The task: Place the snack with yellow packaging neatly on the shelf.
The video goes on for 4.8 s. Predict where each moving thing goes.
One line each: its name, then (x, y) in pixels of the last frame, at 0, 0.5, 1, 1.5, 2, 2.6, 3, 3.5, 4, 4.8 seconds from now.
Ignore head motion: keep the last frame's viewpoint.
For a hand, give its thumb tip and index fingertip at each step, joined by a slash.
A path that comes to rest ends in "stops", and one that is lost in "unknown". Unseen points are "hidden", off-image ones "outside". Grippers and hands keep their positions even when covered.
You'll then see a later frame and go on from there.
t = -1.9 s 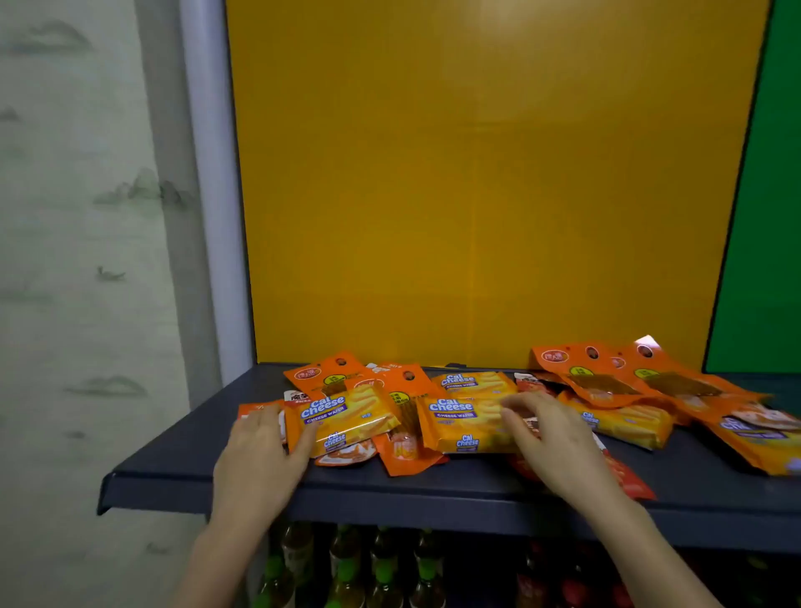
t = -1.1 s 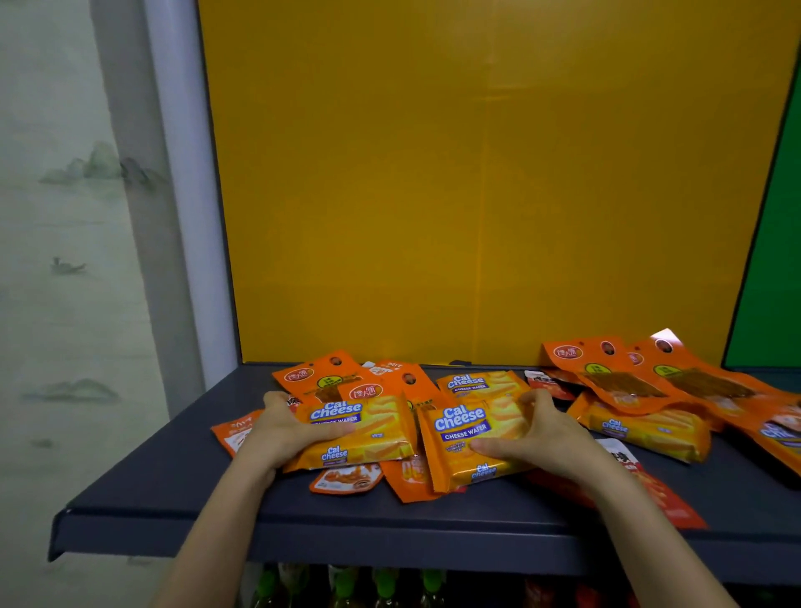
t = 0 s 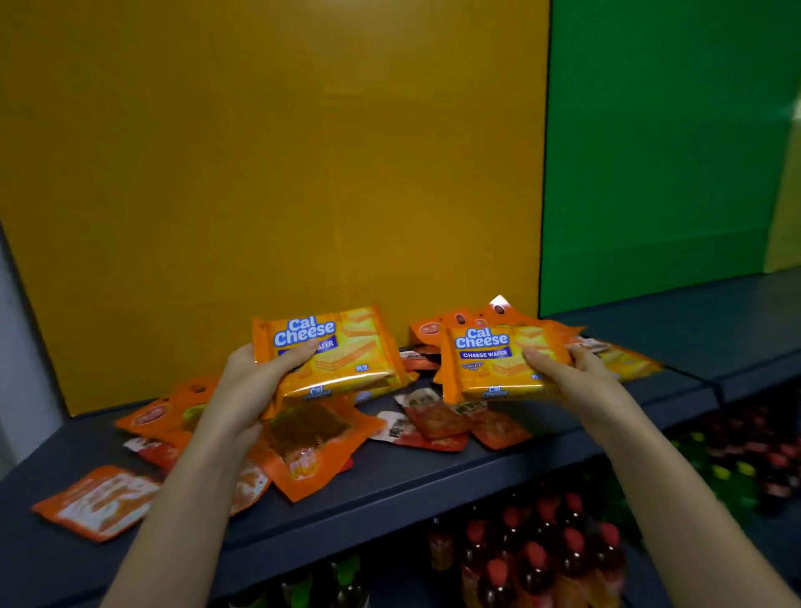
yellow Cal Cheese wafer pack: (328, 353) (583, 360) (669, 331) (637, 307) (627, 312) (621, 312) stops
yellow Cal Cheese wafer pack: (503, 361) (754, 374) outside (722, 326) (661, 337) (663, 329) (675, 327) stops
large orange snack pouch: (441, 330) (441, 330) (441, 330) (441, 330) (441, 330) (441, 330) (441, 330) (441, 330) (463, 342) (455, 323)
left hand: (317, 342)/(310, 336) (578, 342)/(565, 335) (665, 317)/(651, 316) (644, 300)/(628, 303) (617, 307)/(607, 321) (612, 297)/(587, 304) (585, 310)/(572, 320) (484, 340)/(455, 349) (488, 343)/(461, 356) (474, 330)/(451, 325)
right hand: (522, 349)/(535, 343) (795, 359)/(793, 356) outside (747, 309)/(739, 309) (692, 317)/(688, 315) (696, 301)/(687, 299) (678, 295)/(665, 285) (568, 310)/(560, 302) (534, 334)/(547, 326) (544, 313)/(545, 304)

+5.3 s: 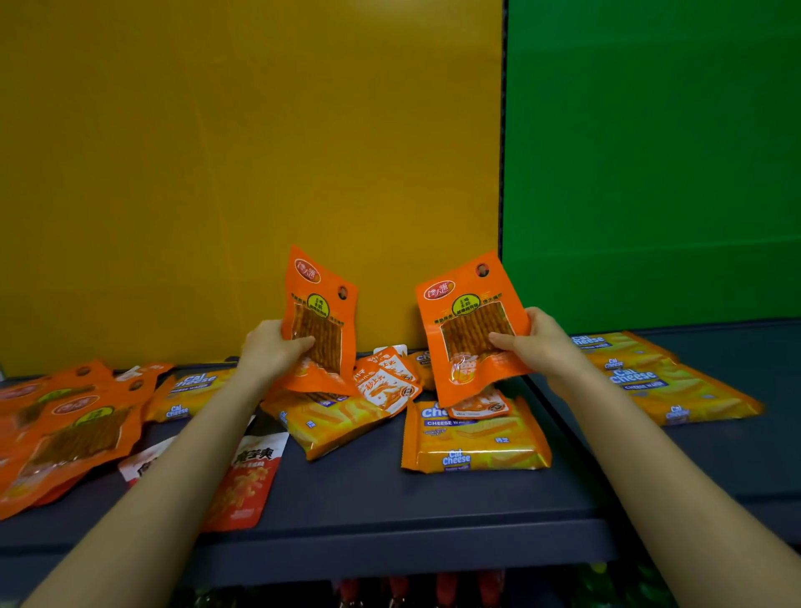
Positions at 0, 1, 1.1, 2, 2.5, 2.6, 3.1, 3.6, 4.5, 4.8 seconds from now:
large orange snack pouch: (318, 326) (656, 303) (691, 310) outside outside outside outside stops
large orange snack pouch: (473, 327) outside outside outside outside outside outside outside stops
left hand: (312, 335)/(307, 333) (687, 307)/(655, 300) (726, 317)/(694, 310) outside outside outside outside outside outside outside
right hand: (486, 334)/(499, 317) outside outside outside outside outside outside outside (795, 448)/(742, 427) (640, 456)/(601, 430)

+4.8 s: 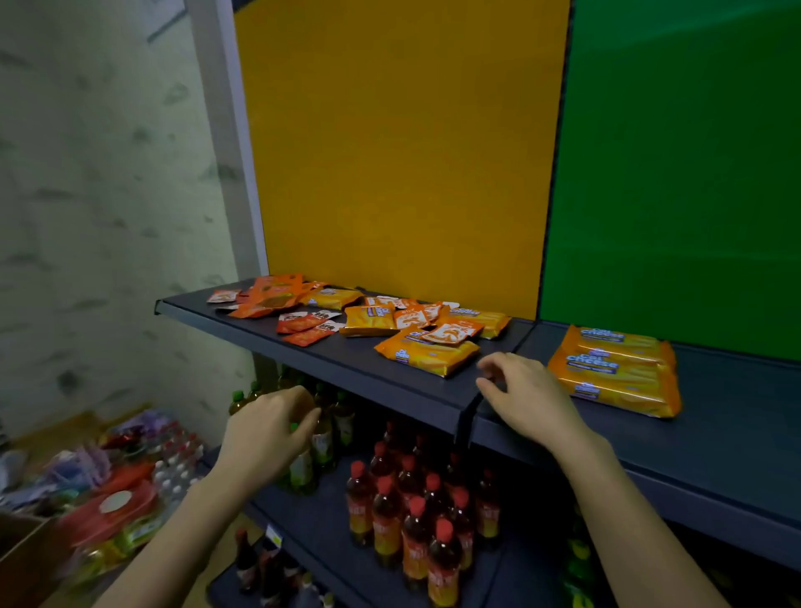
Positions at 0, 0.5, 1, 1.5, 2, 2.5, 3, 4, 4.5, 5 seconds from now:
yellow Cal Cheese wafer pack: (369, 320) (369, 320) (372, 323) (362, 320) (341, 295) (385, 278) (571, 396) (614, 414) stops
yellow Cal Cheese wafer pack: (427, 351) (427, 351) (430, 355) (434, 353) (458, 356) (549, 330) outside outside (789, 372) (750, 361)
left hand: (323, 396)/(314, 397) (330, 322)/(326, 322) (369, 315)/(373, 305) (354, 315)/(364, 311) (334, 288)/(335, 285) (377, 268)/(377, 266) (556, 378)/(539, 372) (606, 348)/(567, 339) (606, 330)/(584, 319) (526, 341)/(505, 333)
right hand: (476, 373)/(475, 358) (421, 340)/(464, 346) (411, 335)/(465, 342) (412, 337)/(468, 341) (455, 340)/(471, 355) (554, 326)/(585, 336) outside outside outside (750, 333)/(740, 325)

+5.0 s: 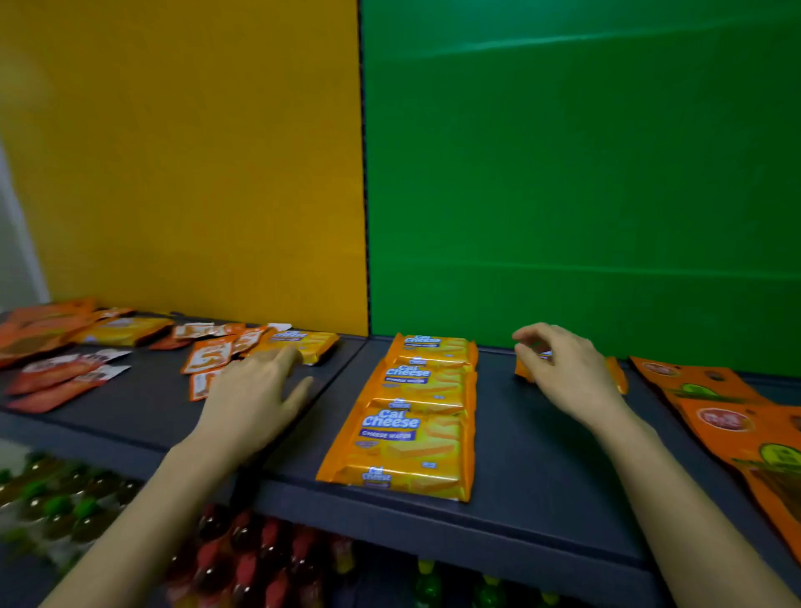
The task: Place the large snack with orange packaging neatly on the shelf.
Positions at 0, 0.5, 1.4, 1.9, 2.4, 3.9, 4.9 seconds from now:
yellow Cal Cheese wafer pack: (123, 330) (123, 330) (123, 330) (123, 330) (131, 332) (122, 276) (428, 443)
yellow Cal Cheese wafer pack: (295, 345) (295, 345) (295, 345) (286, 348) (279, 322) (240, 322) outside
left hand: (313, 377)/(298, 368) (39, 478)/(11, 477) (52, 352)/(51, 347) (86, 326)/(80, 320) (121, 324)/(82, 334) (104, 268)/(105, 269) (412, 426)/(421, 416)
right hand: (517, 343)/(513, 334) (272, 392)/(268, 378) (264, 333)/(302, 327) (264, 340)/(328, 343) (284, 324)/(298, 319) (268, 316)/(295, 320) outside

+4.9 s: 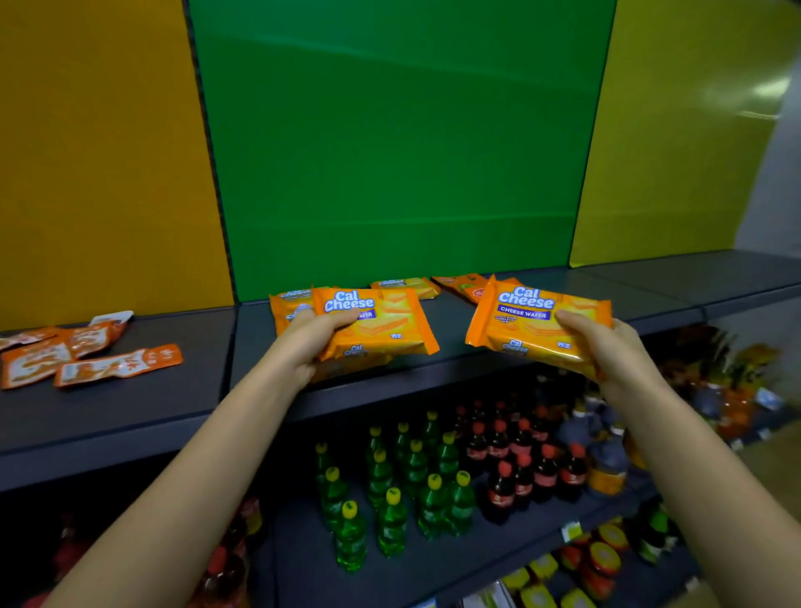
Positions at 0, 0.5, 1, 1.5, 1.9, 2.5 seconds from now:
yellow Cal Cheese wafer pack: (373, 321) (425, 298) (427, 290) (437, 293) stops
yellow Cal Cheese wafer pack: (539, 326) (521, 291) (490, 298) (467, 316) (468, 320) (475, 320)
left hand: (363, 312)/(358, 312) (417, 292)/(408, 296) (421, 285)/(403, 296) (414, 292)/(387, 309) (391, 273)/(370, 275) (214, 389)/(188, 403)
right hand: (552, 309)/(559, 311) (528, 281)/(532, 284) (492, 292)/(491, 289) (467, 302)/(475, 297) (467, 301)/(479, 294) (355, 298)/(342, 289)

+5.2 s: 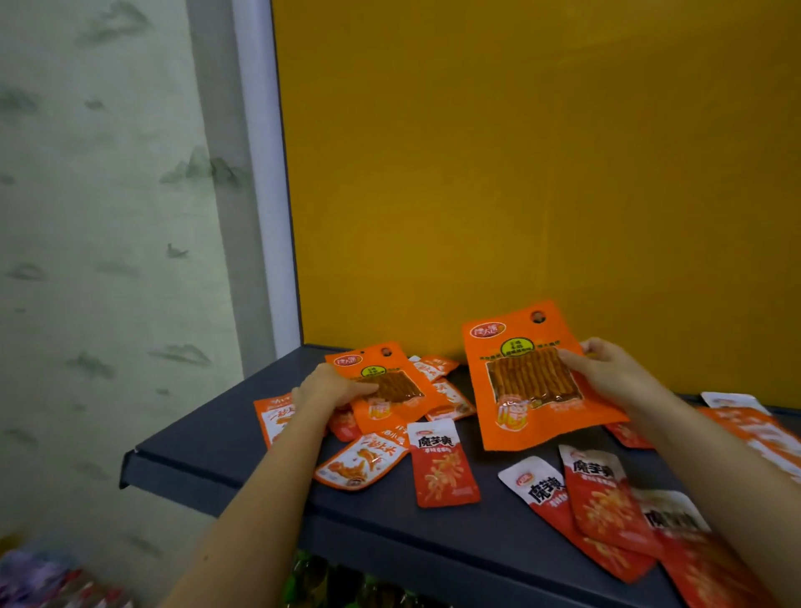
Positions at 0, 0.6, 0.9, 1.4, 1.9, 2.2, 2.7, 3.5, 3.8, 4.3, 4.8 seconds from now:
large orange snack pouch: (532, 375) (618, 389) outside hidden hidden hidden hidden hidden hidden hidden hidden
large orange snack pouch: (387, 386) (373, 327) (506, 353) outside hidden hidden hidden hidden hidden hidden hidden
left hand: (379, 381)/(342, 383) (350, 310)/(348, 300) (470, 326)/(480, 318) outside unknown
right hand: (558, 347)/(570, 355) (662, 372)/(656, 387) outside unknown

